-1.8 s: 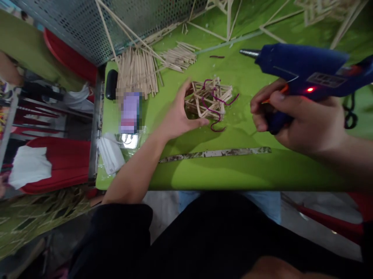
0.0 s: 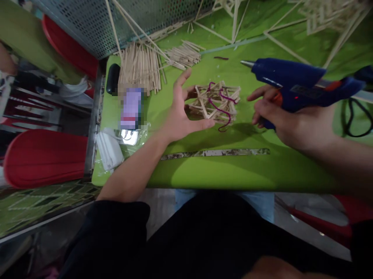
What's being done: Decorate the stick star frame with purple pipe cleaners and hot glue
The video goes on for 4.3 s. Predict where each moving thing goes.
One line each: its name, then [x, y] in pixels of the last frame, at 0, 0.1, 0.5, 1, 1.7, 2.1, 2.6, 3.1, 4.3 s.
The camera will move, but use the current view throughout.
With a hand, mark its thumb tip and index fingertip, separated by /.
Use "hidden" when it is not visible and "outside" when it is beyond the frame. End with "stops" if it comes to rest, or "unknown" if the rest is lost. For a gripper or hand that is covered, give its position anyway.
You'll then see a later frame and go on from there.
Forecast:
small blue hot glue gun: [294, 85] [294, 84] [294, 82] [293, 81] [318, 64] [280, 89] [283, 89] [288, 84] [303, 64]
right hand: [246, 107]/[261, 108] [244, 112]/[262, 106] [249, 111]/[266, 102] [249, 112]/[267, 98] [262, 96]/[275, 86] [242, 116]/[254, 104] [246, 112]/[252, 104] [249, 113]/[263, 101] [269, 66]/[273, 79]

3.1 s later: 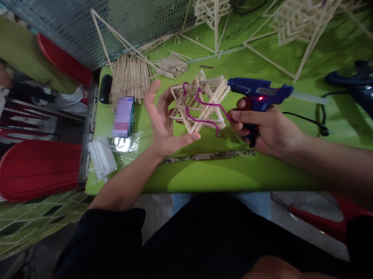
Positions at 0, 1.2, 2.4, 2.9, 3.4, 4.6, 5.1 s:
small blue hot glue gun: [258, 93] [273, 74] [265, 104] [266, 103] stops
stick star frame with purple strands: [198, 102] [197, 104] hidden hidden [187, 102] hidden [186, 101]
right hand: [228, 119]/[241, 108] [244, 76]/[250, 86] [246, 118]/[248, 127] [248, 119]/[254, 128] [248, 119]/[257, 130] [246, 116]/[255, 125] [245, 115]/[254, 123]

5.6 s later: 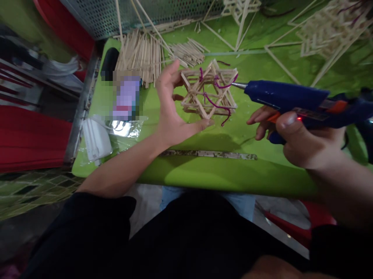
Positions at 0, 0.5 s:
right hand: [275, 120]/[259, 119] [275, 115]/[263, 129]

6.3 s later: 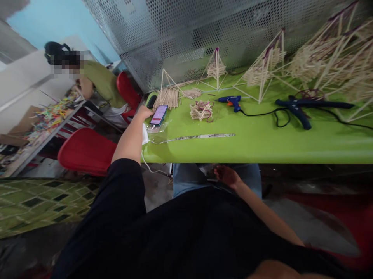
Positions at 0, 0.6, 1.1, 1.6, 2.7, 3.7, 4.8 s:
bare stick pyramid frame: [166, 88] [166, 88] [166, 88] [166, 88] [161, 88] [181, 128] [189, 127]
long wooden stick: hidden [178, 154] [233, 180] [275, 189] [267, 200] [257, 192] [267, 205]
right hand: [218, 165]/[214, 165] [212, 169]/[209, 165] [218, 175]/[215, 170] [266, 176]/[251, 175] [256, 182]/[243, 185] [245, 178]/[242, 175] [252, 186]/[252, 179]

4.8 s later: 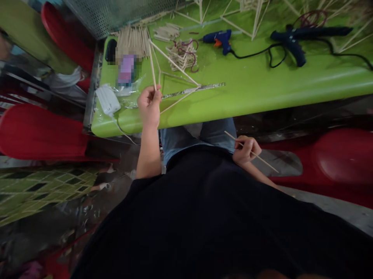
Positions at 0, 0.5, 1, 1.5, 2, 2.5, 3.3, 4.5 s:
bare stick pyramid frame: [169, 78] [168, 77] [169, 75] [169, 74] [170, 76] [169, 77] [173, 79] [187, 89]
long wooden stick: [251, 151] [247, 152] [249, 150] [247, 151] [243, 151] [233, 149] [236, 147] [273, 39]
left hand: [158, 88]/[159, 88] [158, 89]/[159, 88] [155, 91]/[156, 90] [155, 89]/[155, 89] [154, 88]/[154, 89] [157, 90]/[160, 89] [159, 91]/[162, 90] [168, 95]/[170, 98]
right hand: [238, 138]/[238, 132] [233, 140]/[233, 134] [235, 141]/[237, 135] [232, 141]/[233, 136] [228, 139]/[229, 135] [218, 139]/[218, 133] [222, 137]/[224, 131] [261, 9]/[244, 33]

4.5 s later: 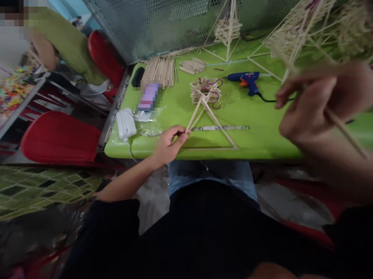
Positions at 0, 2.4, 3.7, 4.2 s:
long wooden stick: [323, 109] [248, 128] stops
white power bank: [126, 123] [126, 123] [117, 135] hidden
left hand: [188, 135]/[189, 136] [110, 74]/[110, 59] [128, 124]/[120, 120] unknown
right hand: [312, 79]/[283, 92] [227, 137]/[228, 131] [228, 131]/[233, 130] [228, 132]/[237, 130]

